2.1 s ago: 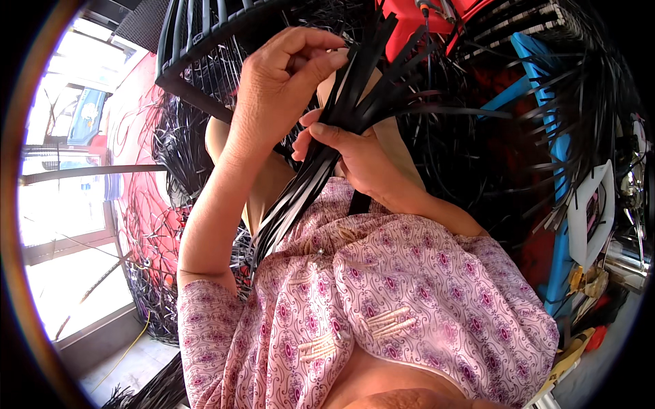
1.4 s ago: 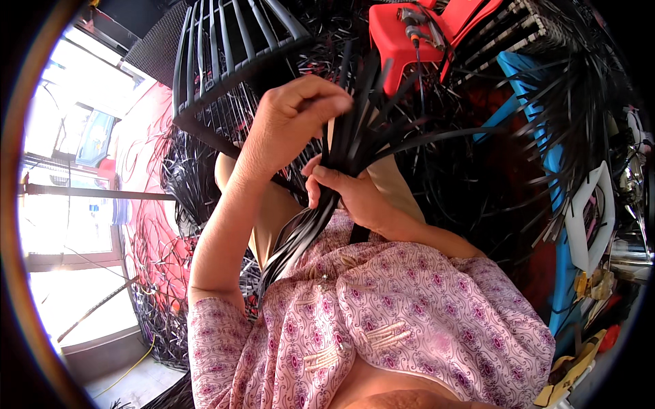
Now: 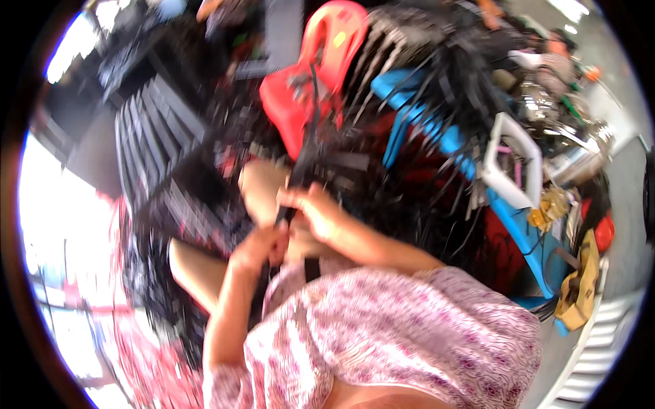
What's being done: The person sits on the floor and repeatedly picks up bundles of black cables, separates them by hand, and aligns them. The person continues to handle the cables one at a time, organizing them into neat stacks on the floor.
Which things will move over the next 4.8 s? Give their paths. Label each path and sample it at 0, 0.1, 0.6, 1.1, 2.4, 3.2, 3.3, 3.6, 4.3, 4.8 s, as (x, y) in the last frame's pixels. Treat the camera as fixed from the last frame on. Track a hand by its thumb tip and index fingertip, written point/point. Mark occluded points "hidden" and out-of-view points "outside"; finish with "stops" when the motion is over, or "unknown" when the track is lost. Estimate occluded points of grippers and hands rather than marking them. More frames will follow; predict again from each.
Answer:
bundle of black plastic strips: (294, 189) (284, 217) (279, 228) (274, 221) (278, 223) (281, 245) (279, 245) (279, 241) (273, 232) (278, 233)
left hand: (282, 223)/(289, 237) (276, 229)/(284, 244) (272, 257)/(283, 268) (261, 166)/(264, 167) (260, 165)/(266, 166) (239, 218)/(246, 228) (252, 216)/(260, 225) (272, 222)/(277, 233) (261, 140)/(255, 147) (303, 152)/(304, 160)
right hand: (283, 194)/(286, 194) (286, 193)/(279, 190) (273, 202)/(262, 205) (267, 222)/(254, 229) (277, 210)/(256, 221) (275, 207)/(260, 215) (275, 209)/(259, 215) (274, 209)/(259, 214) (265, 219)/(260, 229) (268, 230)/(266, 247)

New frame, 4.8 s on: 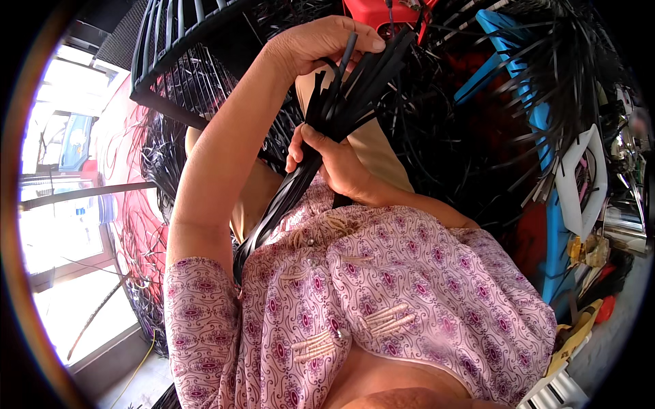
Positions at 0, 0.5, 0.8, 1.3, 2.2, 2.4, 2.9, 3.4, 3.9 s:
bundle of black plastic strips: (319, 133) (329, 136) (330, 135) (329, 144) (343, 135) (337, 138) (323, 133) (312, 140) (312, 142)
left hand: (383, 46)/(380, 56) (311, 28)/(319, 32) (274, 48)/(287, 49) (232, 83)/(241, 81) (211, 160)/(213, 163) (208, 180)/(210, 181) (106, 291)/(107, 289) (164, 207)/(159, 200) (250, 169)/(250, 162)
right hand: (307, 125)/(298, 145) (321, 111)/(313, 131) (323, 112)/(319, 129) (327, 110)/(309, 108) (354, 94)/(340, 102) (338, 99)/(334, 110) (332, 93)/(325, 111) (316, 97)/(303, 101) (309, 114)/(296, 100)

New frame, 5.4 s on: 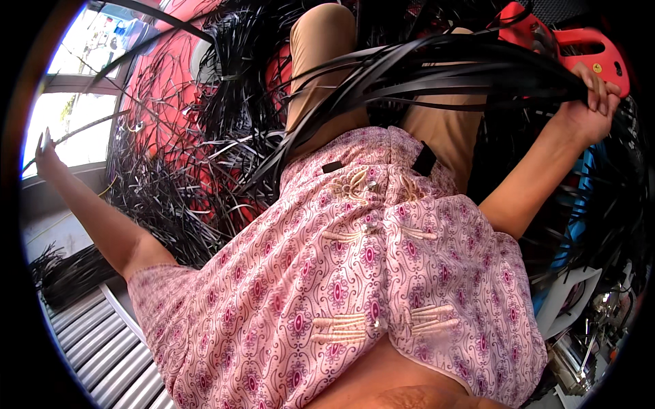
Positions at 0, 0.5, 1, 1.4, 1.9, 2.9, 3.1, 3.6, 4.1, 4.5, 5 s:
bundle of black plastic strips: (501, 74) (529, 76) (460, 26) (427, 48) (462, 76) (462, 60) (459, 60) (458, 59) (455, 60) (454, 62) (465, 63)
left hand: (66, 119)/(65, 112) (230, 29)/(235, 2) (514, 50)/outside outside (549, 61)/(527, 77) outside (476, 8)/(458, 5) (480, 10)/(467, 5) (478, 5)/(464, 5) outside outside
right hand: (611, 85)/(607, 100) (577, 40)/(551, 29) (428, 42)/(429, 39) (401, 76)/(405, 73) (464, 94)/(426, 129) (447, 63)/(414, 95) (446, 62)/(416, 98) (440, 62)/(409, 97) (439, 61)/(411, 98) (446, 59)/(410, 88) (445, 69)/(406, 89)

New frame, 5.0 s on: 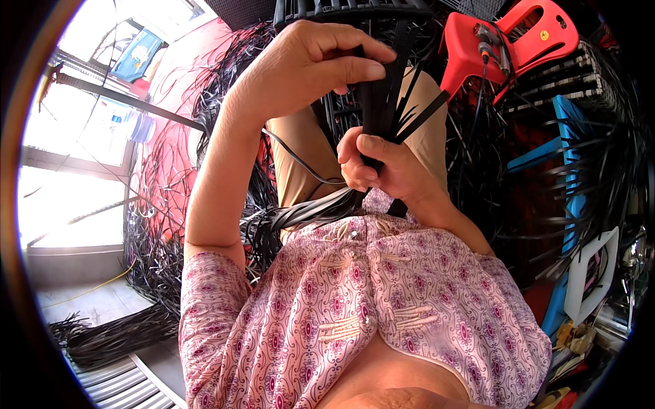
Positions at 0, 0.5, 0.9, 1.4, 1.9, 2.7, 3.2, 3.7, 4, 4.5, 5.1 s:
bundle of black plastic strips: (377, 125) (376, 133) (374, 142) (387, 138) (370, 129) (367, 136) (367, 135) (371, 152) (364, 154) (368, 137) (366, 138)
left hand: (377, 59)/(387, 50) (365, 48)/(380, 43) (366, 46)/(380, 39) (284, 69)/(294, 76) (352, 81)/(351, 84) (379, 51)/(385, 41) (351, 64)/(351, 51) (296, 98)/(297, 81) (236, 120)/(223, 108) (367, 95)/(364, 86) (414, 70)/(412, 65)
right hand: (367, 134)/(345, 160) (357, 158)/(342, 169) (355, 184)/(339, 184) (386, 116)/(358, 105) (360, 118)/(342, 128) (338, 157)/(345, 172) (342, 154)/(332, 166) (372, 126)/(343, 117) (368, 112)/(349, 117) (346, 135)/(330, 136) (332, 151)/(325, 149)

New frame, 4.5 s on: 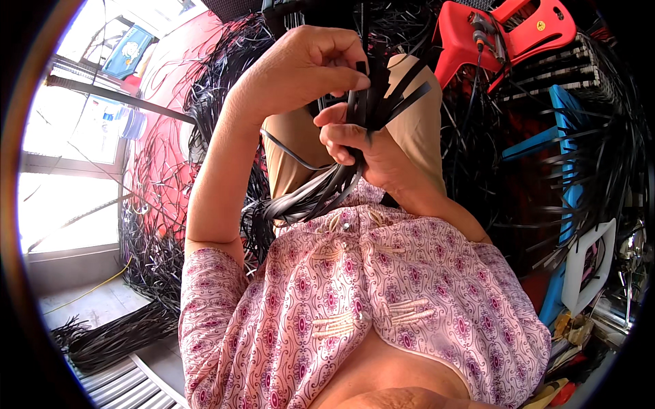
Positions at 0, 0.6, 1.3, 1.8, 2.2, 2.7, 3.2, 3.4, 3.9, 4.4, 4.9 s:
bundle of black plastic strips: (360, 123) (358, 123) (352, 124) (351, 156) (371, 129) (371, 132) (365, 128) stops
left hand: (359, 79)/(356, 70) (408, 52)/(406, 48) (381, 51)/(391, 38) (382, 107)/(384, 96) (380, 151)/(354, 95) (377, 155)/(364, 165) (352, 119)/(370, 152) (353, 122)/(358, 156) (351, 123)/(353, 156) (346, 121)/(364, 146) (349, 122)/(368, 146)
right hand: (338, 120)/(321, 123) (323, 137)/(316, 135) (325, 134)/(317, 138) (333, 124)/(331, 136) (387, 87)/(363, 102) (383, 99)/(381, 89) (376, 104)/(381, 87) (376, 105)/(379, 89) (386, 96)/(389, 83) (380, 97)/(390, 88) (404, 86)/(409, 72)

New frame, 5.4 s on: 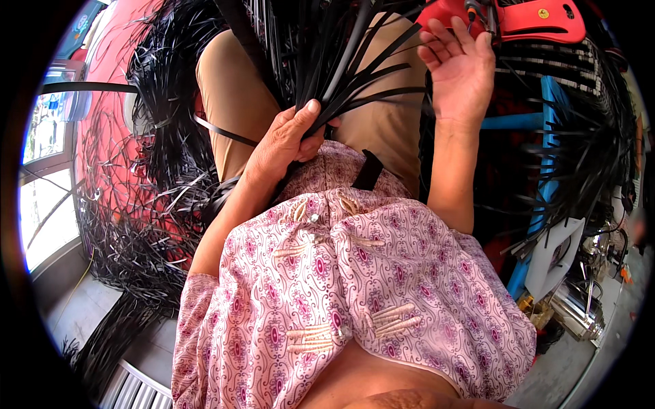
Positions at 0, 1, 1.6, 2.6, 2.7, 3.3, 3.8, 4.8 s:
bundle of black plastic strips: (325, 104) (343, 112) (344, 113) (334, 117) (306, 99) (356, 96) (371, 97) (344, 120)
left hand: (312, 100)/(335, 124) (343, 121)/(329, 146) (345, 124)/(328, 146) (344, 128)/(344, 138) (322, 112)/(328, 127) (361, 133)/(358, 133) (365, 133)/(349, 120) (555, 44)/(467, 4)
right hand: (486, 38)/(452, 22) (387, 77)/(397, 79) (396, 78)/(392, 73) (435, 42)/(425, 31) (503, 49)/(493, 28) (361, 118)/(369, 50) (381, 70)/(378, 48) (314, 74)/(321, 83)

